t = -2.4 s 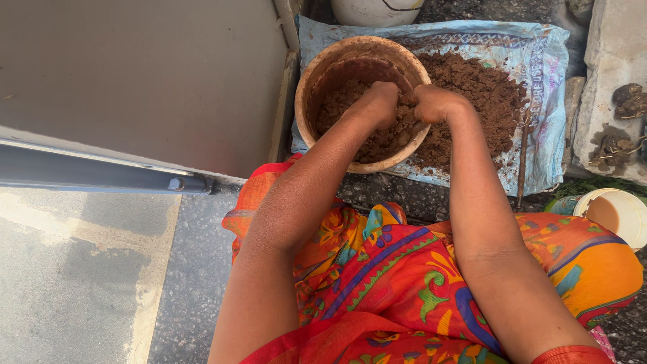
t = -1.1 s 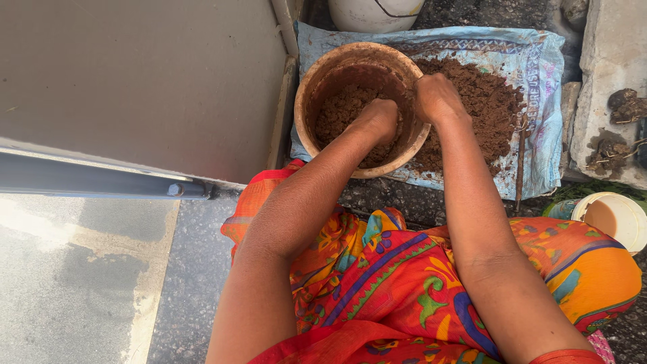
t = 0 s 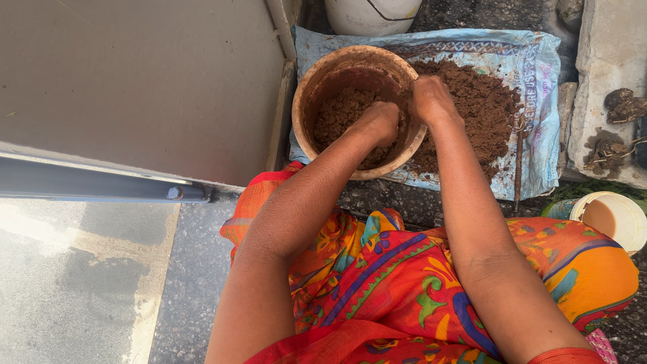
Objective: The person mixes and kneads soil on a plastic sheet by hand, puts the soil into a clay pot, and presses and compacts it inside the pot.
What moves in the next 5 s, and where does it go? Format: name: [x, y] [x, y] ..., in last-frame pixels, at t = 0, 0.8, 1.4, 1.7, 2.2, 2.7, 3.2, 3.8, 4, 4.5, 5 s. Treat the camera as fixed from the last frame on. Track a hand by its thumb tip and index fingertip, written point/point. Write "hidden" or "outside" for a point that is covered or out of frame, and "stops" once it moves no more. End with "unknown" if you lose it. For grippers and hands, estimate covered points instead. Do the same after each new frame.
clump of moist brown soil: hidden hidden hidden hidden hidden [461, 150] [450, 146] [434, 141] [430, 142] [421, 144] [467, 97]
left hand: [385, 132]/[390, 127] [333, 110]/[338, 104] [330, 105]/[338, 100] [329, 106]/[336, 100] [377, 86]/[381, 83] [467, 136]/[452, 128] [443, 129]/[426, 131] [426, 122]/[434, 137] [422, 119]/[431, 130] [417, 115]/[430, 134] [465, 103]/[465, 92]
right hand: [426, 100]/[419, 98] [375, 112]/[364, 87] [364, 84]/[361, 85] [371, 112]/[360, 106] [441, 67]/[427, 59] [481, 157]/[497, 159] [460, 153]/[490, 151] [437, 148]/[446, 139] [442, 124]/[445, 128] [419, 133]/[426, 126] [472, 116]/[469, 80]

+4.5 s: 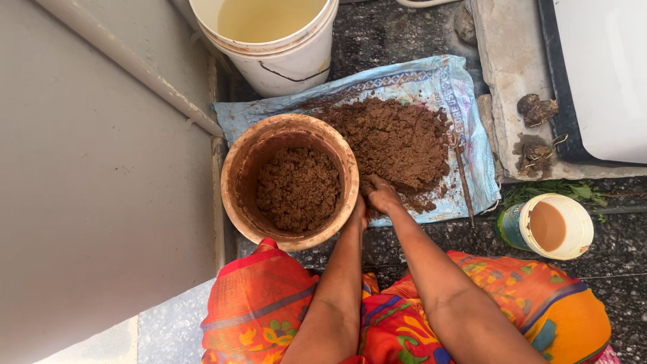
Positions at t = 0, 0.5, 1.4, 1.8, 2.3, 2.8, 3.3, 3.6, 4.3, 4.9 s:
clump of moist brown soil: [369, 198] [394, 159] [271, 172] [271, 165] [273, 173] [264, 182] [264, 194] [262, 195] [270, 213] [285, 210]
left hand: [356, 175]/[375, 187] [395, 164]/[392, 150] [251, 194]/[253, 170] [266, 187]/[243, 162] [261, 184]/[242, 157] [236, 200]/[238, 174] [244, 221]/[248, 205] [236, 211]/[240, 199] [247, 209]/[248, 195] [259, 227]/[261, 212]
right hand: [364, 186]/[370, 176] [404, 180]/[390, 144] [292, 174]/[275, 146] [303, 172]/[285, 142] [284, 186]/[277, 151] [272, 190]/[275, 151] [269, 217]/[264, 189] [266, 215]/[266, 180] [280, 237]/[285, 220] [298, 220]/[293, 200]

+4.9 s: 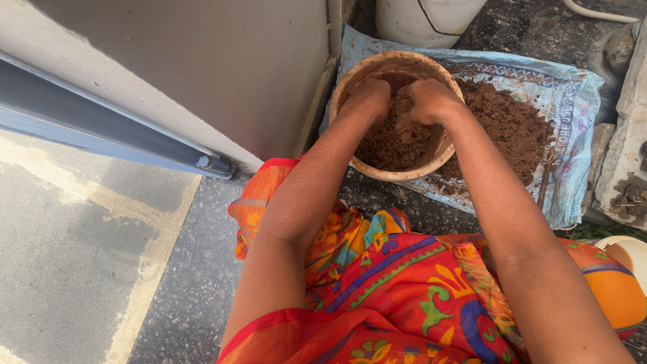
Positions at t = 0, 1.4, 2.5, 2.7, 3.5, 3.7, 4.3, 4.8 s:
clump of moist brown soil: [402, 105] [418, 101] [410, 79] [412, 84] hidden hidden hidden hidden
left hand: [373, 110]/[378, 101] [401, 132]/[400, 128] [386, 91]/[393, 69] [382, 90]/[385, 80] [391, 98]/[405, 72] [383, 99]/[395, 39] [398, 77]/[381, 34] [412, 42]/[397, 42]
right hand: [410, 118]/[411, 101] [429, 109]/[422, 93] [421, 81]/[415, 63] [416, 86]/[423, 75] [431, 89]/[422, 77] [405, 97]/[400, 74] [403, 102]/[396, 83] [392, 89]/[392, 75]

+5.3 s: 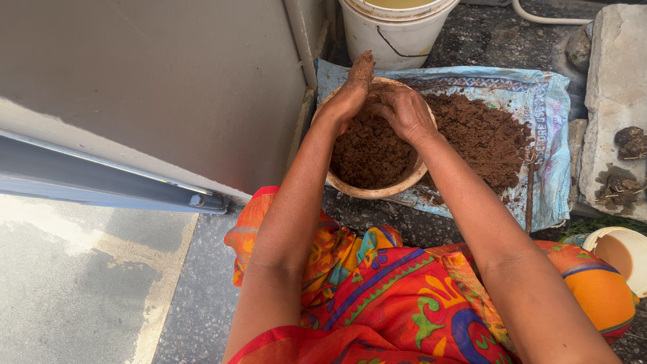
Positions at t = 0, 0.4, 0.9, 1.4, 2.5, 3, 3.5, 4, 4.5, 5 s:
left hand: [368, 60]/[361, 58] [372, 57]/[362, 51] [362, 54]/[361, 50] [365, 54]/[350, 54] [352, 112]/[356, 98] [350, 117]/[359, 68] [343, 106]/[364, 42] [351, 118]/[354, 104] [364, 115]/[387, 99] [378, 122]/[371, 102]
right hand: [377, 111]/[371, 94] [359, 116]/[360, 106] [373, 113]/[369, 95] [370, 117]/[364, 97] [384, 117]/[387, 99] [379, 119]/[382, 108] [375, 119]/[365, 103] [378, 115]/[370, 99] [385, 111]/[385, 70] [393, 68]/[381, 95]

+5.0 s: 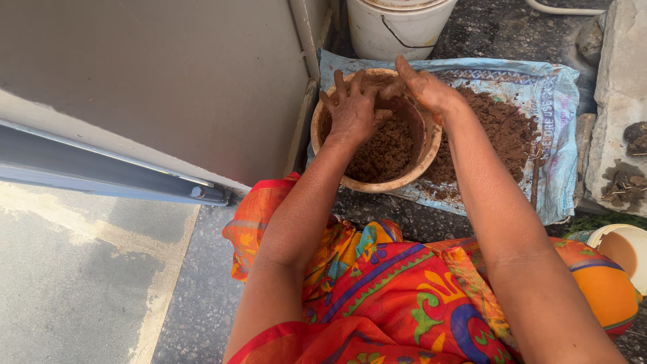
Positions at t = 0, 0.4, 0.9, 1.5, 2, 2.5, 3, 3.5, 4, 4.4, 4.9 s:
left hand: [383, 118]/[376, 97] [369, 105]/[397, 73] [362, 110]/[385, 88] [372, 107]/[372, 100] [370, 115]/[397, 79] [363, 112]/[381, 98] [360, 118]/[372, 103] [368, 116]/[387, 103] [400, 126]/[402, 106] [368, 121]/[395, 101] [355, 130]/[382, 113]
right hand: [400, 62]/[387, 90] [396, 70]/[394, 73] [393, 76]/[391, 80] [448, 35]/[402, 49] [405, 59]/[388, 61] [414, 58]/[390, 57] [409, 53]/[393, 54] [429, 46]/[401, 47] [427, 44]/[408, 46] [437, 39]/[407, 40] [392, 81]/[397, 89]

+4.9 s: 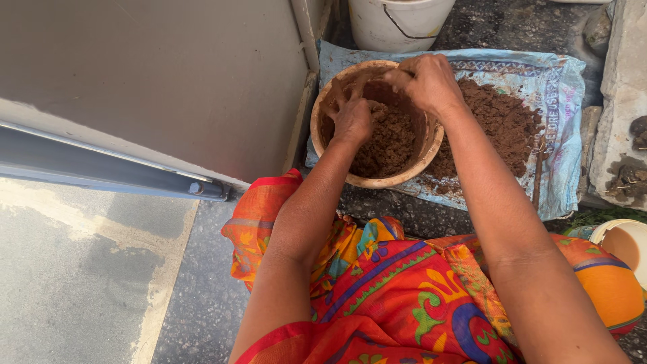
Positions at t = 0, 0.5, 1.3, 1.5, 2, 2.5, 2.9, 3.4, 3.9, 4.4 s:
left hand: [355, 124]/[383, 106] [353, 125]/[379, 105] [373, 139]/[383, 98] [371, 132]/[386, 98] [374, 131]/[375, 62] [382, 133]/[380, 60] [367, 122]/[366, 52] [352, 105]/[373, 33] [335, 97]/[377, 35] [326, 85]/[357, 22]
right hand: [393, 74]/[398, 81] [382, 104]/[376, 94] [373, 110]/[371, 97] [376, 110]/[373, 92] [376, 96]/[386, 105] [376, 64]/[368, 72] [369, 90]/[371, 86] [369, 106]/[367, 101] [373, 103]/[372, 100] [373, 107]/[376, 112]

